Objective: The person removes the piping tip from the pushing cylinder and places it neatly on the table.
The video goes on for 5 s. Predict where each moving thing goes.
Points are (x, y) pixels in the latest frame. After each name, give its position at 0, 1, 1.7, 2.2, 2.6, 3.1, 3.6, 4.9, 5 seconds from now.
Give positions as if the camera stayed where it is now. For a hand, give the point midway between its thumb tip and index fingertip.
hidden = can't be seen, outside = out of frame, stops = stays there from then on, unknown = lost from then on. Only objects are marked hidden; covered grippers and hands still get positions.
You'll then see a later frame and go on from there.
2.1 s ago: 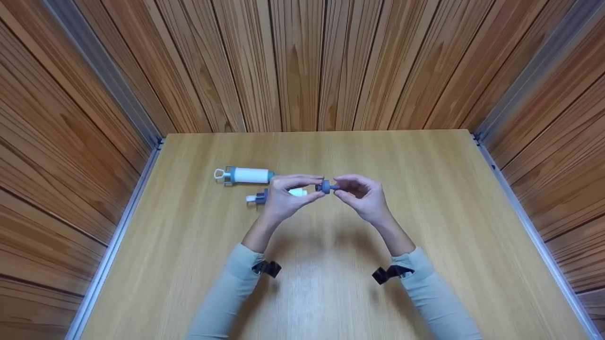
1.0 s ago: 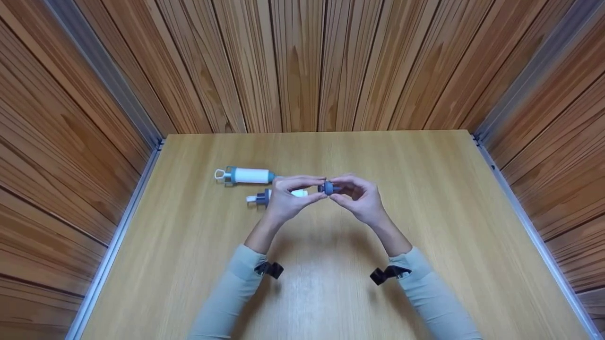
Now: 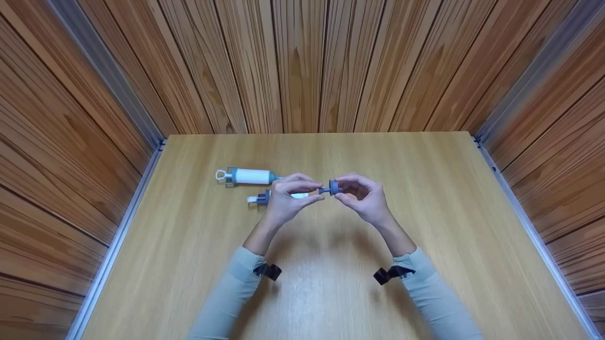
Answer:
gray piping tip: (327, 190) (330, 185) (341, 173) (346, 170) (346, 173) (351, 178) (353, 182) (353, 193) (352, 193)
gray coupler ring: (334, 187) (357, 186) (375, 175) (382, 171) (386, 173) (391, 177) (396, 182) (395, 193) (394, 193)
left hand: (326, 192) (327, 188) (338, 175) (344, 172) (345, 175) (351, 179) (354, 183) (353, 195) (353, 196)
right hand: (341, 189) (364, 189) (381, 176) (389, 174) (392, 176) (397, 178) (402, 183) (403, 194) (402, 194)

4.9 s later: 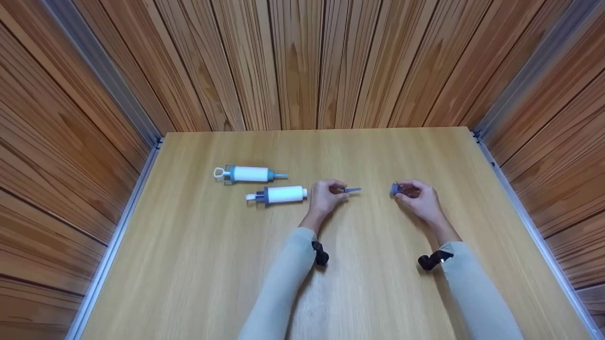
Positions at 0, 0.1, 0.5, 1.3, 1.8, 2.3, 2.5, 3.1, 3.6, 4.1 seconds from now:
left hand: (352, 192) (352, 192) (351, 195) (350, 193) (350, 189) (344, 181) (341, 175) (321, 167) (303, 163) (287, 162)
right hand: (402, 190) (401, 190) (400, 190) (399, 190) (399, 185) (401, 180) (399, 179) (380, 179) (368, 179) (357, 179)

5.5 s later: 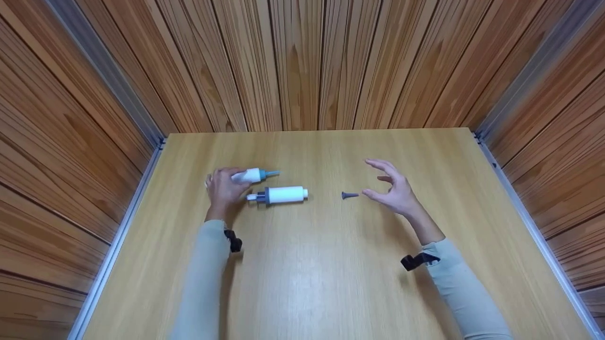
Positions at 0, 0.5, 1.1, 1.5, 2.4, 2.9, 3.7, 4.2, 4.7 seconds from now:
white and blue piping syringe: (245, 177) (235, 182) (235, 183) (234, 180) (241, 176) (246, 176) (258, 176) (270, 177) (286, 178)
left hand: (252, 177) (242, 184) (240, 185) (238, 181) (245, 177) (251, 177) (263, 177) (276, 178) (290, 179)
right hand: (370, 177) (376, 176) (378, 176) (378, 174) (378, 176) (384, 176) (379, 179) (374, 176) (367, 178)

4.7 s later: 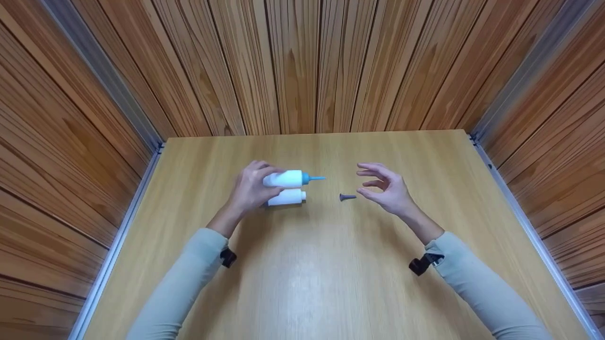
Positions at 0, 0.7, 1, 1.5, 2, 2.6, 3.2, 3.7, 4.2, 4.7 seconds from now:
white and blue piping syringe: (284, 179) (295, 175) (299, 174) (307, 176) (311, 178) (314, 179) (316, 182) (317, 183) (315, 186) (315, 189)
left hand: (289, 181) (301, 178) (303, 176) (311, 177) (316, 179) (318, 180) (313, 185) (314, 186) (313, 189) (312, 192)
right hand: (364, 179) (356, 179) (352, 177) (345, 177) (338, 179) (341, 179) (345, 182) (345, 184) (346, 188) (345, 191)

